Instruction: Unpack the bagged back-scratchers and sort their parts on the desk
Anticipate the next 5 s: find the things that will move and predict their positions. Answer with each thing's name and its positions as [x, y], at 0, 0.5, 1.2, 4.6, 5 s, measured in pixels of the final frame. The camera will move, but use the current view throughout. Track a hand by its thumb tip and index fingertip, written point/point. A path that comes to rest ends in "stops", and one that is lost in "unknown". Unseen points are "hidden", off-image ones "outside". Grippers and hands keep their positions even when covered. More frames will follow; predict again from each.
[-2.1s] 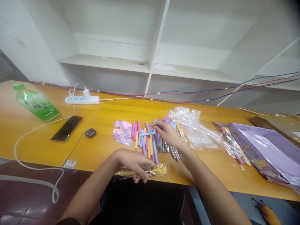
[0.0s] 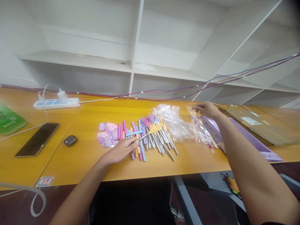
yellow back-scratcher with metal shaft: [150, 132] [152, 130] [173, 156] hidden hidden
yellow handle grip: [136, 142] [136, 139] [144, 162] [136, 132] hidden
yellow back-scratcher with metal shaft: [206, 131] [206, 131] [206, 131] [215, 129] [268, 95]
yellow handle grip: [215, 144] [215, 144] [215, 144] [219, 143] [227, 110]
clear plastic bag: [208, 135] [208, 135] [208, 135] [214, 125] [263, 97]
left hand: [140, 142]/[136, 150] [140, 140]/[137, 146] [145, 162]/[136, 172] [135, 130]/[135, 132] [137, 128]/[138, 129]
right hand: [194, 108]/[194, 110] [162, 124]/[164, 126] [158, 151]/[166, 165] [214, 126]/[214, 127] [239, 106]/[243, 105]

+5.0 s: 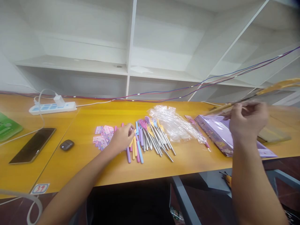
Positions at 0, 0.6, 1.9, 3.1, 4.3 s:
yellow back-scratcher with metal shaft: [255, 95] [127, 152] [136, 159] [136, 160] [137, 165]
yellow handle grip: [219, 109] [113, 182] hidden hidden hidden
clear plastic bag: [251, 97] [122, 162] [138, 159] [137, 160] [140, 166]
small purple label card: hidden [136, 130] [142, 153] [146, 153] [145, 137]
left hand: [133, 130]/[134, 131] [133, 142]/[133, 149] [141, 157]/[142, 163] [141, 157]/[144, 159] [141, 161]/[146, 163]
right hand: [230, 106]/[234, 104] [124, 162]/[121, 158] [147, 153]/[144, 150] [154, 150]/[152, 149] [149, 134]/[149, 136]

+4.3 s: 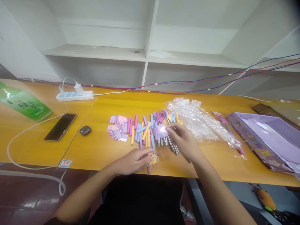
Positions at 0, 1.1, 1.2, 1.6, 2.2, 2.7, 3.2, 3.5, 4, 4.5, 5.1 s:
yellow back-scratcher with metal shaft: [150, 159] [154, 147] [167, 142] [186, 137] [182, 136] [177, 136] [164, 165] [171, 142] [178, 149] [189, 173] [228, 160]
yellow handle grip: hidden hidden [148, 150] [153, 143] [153, 141] [148, 141] [139, 142] [139, 135] [148, 148] [156, 174] [146, 163]
clear plastic bag: [153, 159] [154, 146] [164, 142] [181, 137] [192, 134] [237, 129] [236, 115] [219, 124] hidden hidden hidden
left hand: [155, 156]/[159, 158] [154, 154]/[152, 144] [150, 154]/[149, 151] [145, 146]/[144, 138] [142, 144]/[144, 143] [138, 141]/[139, 143] [132, 134]/[133, 137] [128, 131]/[129, 135] [144, 150]/[145, 149] [154, 177]/[144, 182] unknown
right hand: [166, 128]/[166, 131] [163, 139]/[157, 141] [182, 133]/[174, 134] [207, 129]/[200, 132] [205, 129]/[200, 134] [265, 116]/[244, 124] [221, 91]/[223, 96] [212, 93]/[211, 94] [161, 143]/[168, 155] [165, 164]/[178, 179] unknown

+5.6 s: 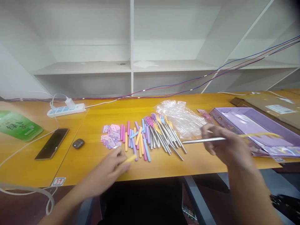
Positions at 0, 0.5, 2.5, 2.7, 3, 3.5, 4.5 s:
yellow back-scratcher with metal shaft: [234, 137] [171, 129] hidden hidden hidden hidden hidden
yellow handle grip: [130, 159] [129, 126] hidden hidden hidden hidden hidden
pink back-scratcher with metal shaft: [212, 124] [212, 124] hidden [247, 95] [206, 108] [135, 143] [139, 145]
pink handle grip: [224, 142] [224, 142] hidden [237, 123] [207, 140] [137, 181] hidden
clear plastic bag: [214, 128] [214, 128] hidden [249, 93] [207, 102] [136, 146] [142, 144]
small purple label card: hidden hidden hidden [260, 71] [211, 76] [139, 118] [147, 140]
left hand: [129, 163]/[124, 175] [136, 132]/[133, 127] [133, 137]/[135, 138] [134, 137]/[135, 139] [138, 136]/[140, 134] [127, 129]/[141, 131] [143, 146]/[145, 145]
right hand: [223, 129]/[222, 143] [167, 126]/[169, 127] unknown

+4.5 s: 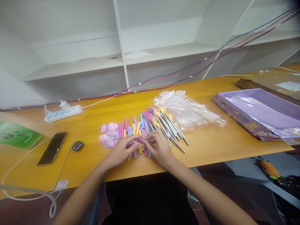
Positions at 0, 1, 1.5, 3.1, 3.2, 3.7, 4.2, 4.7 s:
pink back-scratcher with metal shaft: [136, 143] [133, 147] [124, 152] hidden hidden [166, 145] stops
pink handle grip: hidden [92, 168] [90, 165] [114, 169] [118, 167] [138, 150] stops
clear plastic bag: [139, 141] [138, 146] [127, 151] [116, 172] [119, 170] [161, 145] [170, 145] [174, 143]
small purple label card: [144, 136] [144, 144] [140, 148] hidden hidden hidden hidden hidden
left hand: [140, 143]/[143, 141] [136, 147]/[139, 149] [134, 153]/[138, 154] [166, 184]/[171, 174] [172, 185]/[177, 172] [129, 155]/[127, 151] [128, 153]/[131, 151] [133, 155]/[133, 149]
right hand: [145, 141]/[147, 140] [154, 142]/[150, 143] [146, 144]/[145, 144] [146, 174]/[145, 165] [148, 175]/[148, 169] [159, 145]/[162, 152] [162, 146]/[163, 155] [159, 147]/[155, 149]

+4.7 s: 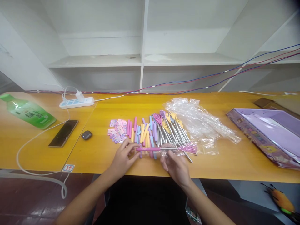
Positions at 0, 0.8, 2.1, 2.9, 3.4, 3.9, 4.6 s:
pink back-scratcher with metal shaft: [178, 148] [176, 148] [171, 142] [184, 174] [179, 177] [174, 185] [173, 187]
pink handle grip: [148, 149] [150, 152] [143, 148] [151, 161] [152, 166] [149, 172] [148, 173]
clear plastic bag: [188, 148] [188, 147] [246, 76] hidden hidden hidden hidden
left hand: [139, 152]/[141, 147] [141, 156]/[147, 152] [134, 151]/[140, 147] [142, 161]/[147, 158] [149, 167]/[150, 165] [153, 176]/[145, 172] [153, 178]/[143, 175]
right hand: [169, 150]/[163, 151] [176, 149]/[164, 147] [224, 87]/[230, 88] [161, 158]/[166, 169] unknown

